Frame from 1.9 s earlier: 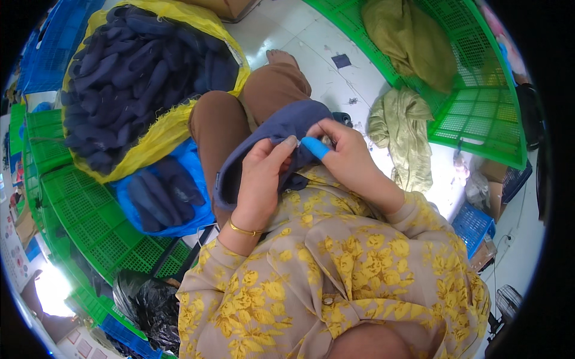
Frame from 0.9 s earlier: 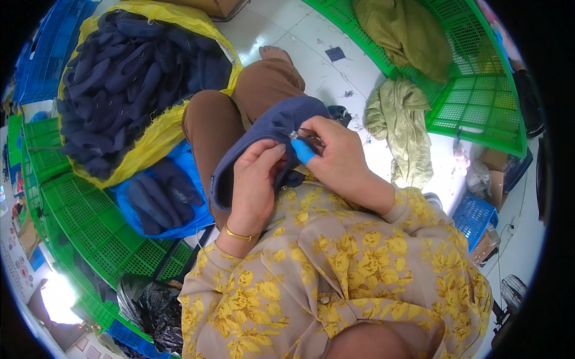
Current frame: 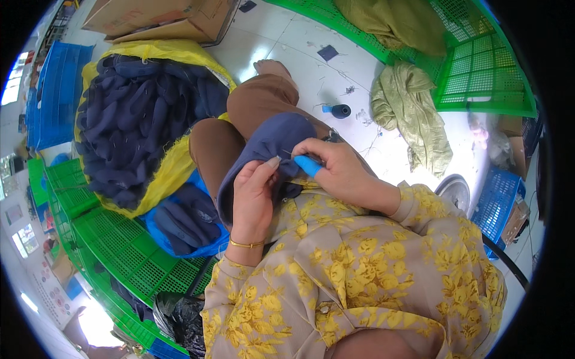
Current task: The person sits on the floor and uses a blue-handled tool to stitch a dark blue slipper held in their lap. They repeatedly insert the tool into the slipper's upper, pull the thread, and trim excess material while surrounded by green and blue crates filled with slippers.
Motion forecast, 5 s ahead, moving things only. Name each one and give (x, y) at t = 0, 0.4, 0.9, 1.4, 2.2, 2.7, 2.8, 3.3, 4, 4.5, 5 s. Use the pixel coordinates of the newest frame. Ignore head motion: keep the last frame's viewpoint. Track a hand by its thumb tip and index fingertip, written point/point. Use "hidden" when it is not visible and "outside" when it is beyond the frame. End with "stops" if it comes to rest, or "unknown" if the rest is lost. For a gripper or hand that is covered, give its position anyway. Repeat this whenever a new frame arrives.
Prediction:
dark blue slipper with bow: (268, 146) (271, 146) (266, 146) (260, 148) (258, 160) (268, 158) (267, 159) (265, 160) (272, 165) (270, 164) (265, 165)
metal thread snips: (316, 160) (313, 164) (304, 165) (300, 162) (353, 73) (449, 55) (461, 55) (317, 175) hidden hidden hidden
sewing needle with thread: (287, 153) (285, 159) hidden hidden hidden hidden hidden (290, 169) hidden hidden hidden
left hand: (272, 162)/(268, 171) (269, 163)/(267, 172) (267, 163)/(266, 171) (269, 165)/(271, 167) (275, 171)/(277, 180) (282, 173)/(287, 170) (280, 174)/(285, 171) (279, 175)/(285, 166) (307, 168)/(305, 168) (310, 167)/(305, 170) (300, 162)/(302, 165)
right hand: (305, 162)/(299, 156) (309, 173)/(293, 162) (305, 170)/(291, 157) (301, 168)/(291, 152) (346, 57)/(335, 52) unknown

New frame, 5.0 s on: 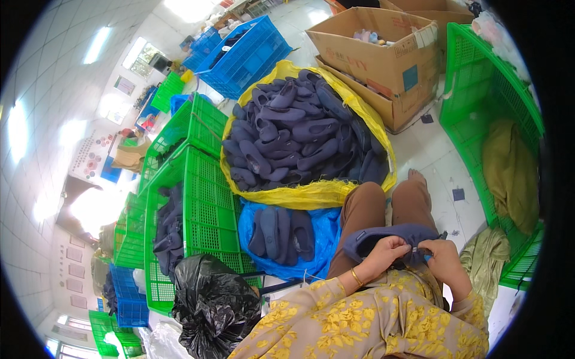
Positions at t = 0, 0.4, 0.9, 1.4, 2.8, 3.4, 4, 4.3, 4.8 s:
dark blue slipper with bow: (388, 235) (394, 233) (394, 233) (393, 231) (385, 235) (384, 237) (380, 206) (356, 216) (365, 225)
left hand: (409, 247)/(408, 251) (408, 247)/(412, 250) (405, 246)/(407, 249) (405, 245)/(407, 248) (406, 252)/(411, 249) (408, 252)/(412, 251) (375, 252)/(375, 240) (344, 256)/(346, 248) (354, 259)/(353, 245)
right hand: (430, 257)/(421, 247) (431, 252)/(422, 245) (427, 251)/(416, 242) (424, 246)/(421, 239) (411, 251)/(405, 245) (410, 256)/(403, 249) (405, 233)/(402, 231) unknown

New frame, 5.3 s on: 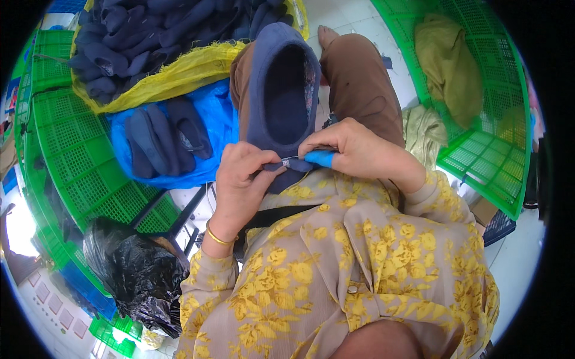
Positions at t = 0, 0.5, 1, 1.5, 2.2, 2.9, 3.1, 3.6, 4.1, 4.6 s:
metal thread snips: (323, 149) (319, 153) (320, 153) (319, 158) (319, 160) (322, 160) (318, 161) (315, 161) (316, 162) (304, 163)
right hand: (318, 158)/(304, 152) (323, 159)/(304, 156) (324, 159)/(299, 153) (323, 161)/(298, 156) (323, 162)/(295, 157) (327, 163)/(298, 157) (325, 163)/(295, 157) (320, 161)/(295, 157) (325, 162)/(295, 157) (309, 166)/(298, 153)

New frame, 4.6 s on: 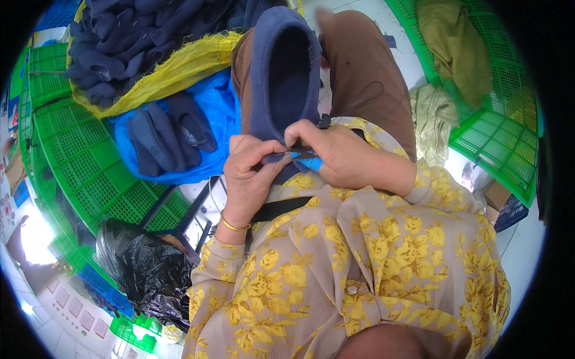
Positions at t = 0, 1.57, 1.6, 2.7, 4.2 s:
metal thread snips: (304, 153) (324, 151) (324, 151) (294, 144) (313, 151)
sewing needle with thread: hidden (297, 142) (297, 142) (272, 142) hidden
right hand: (309, 156)/(296, 142) (325, 156)/(311, 147) (324, 156)/(311, 147) (302, 143)/(286, 132) (325, 152)/(319, 151)

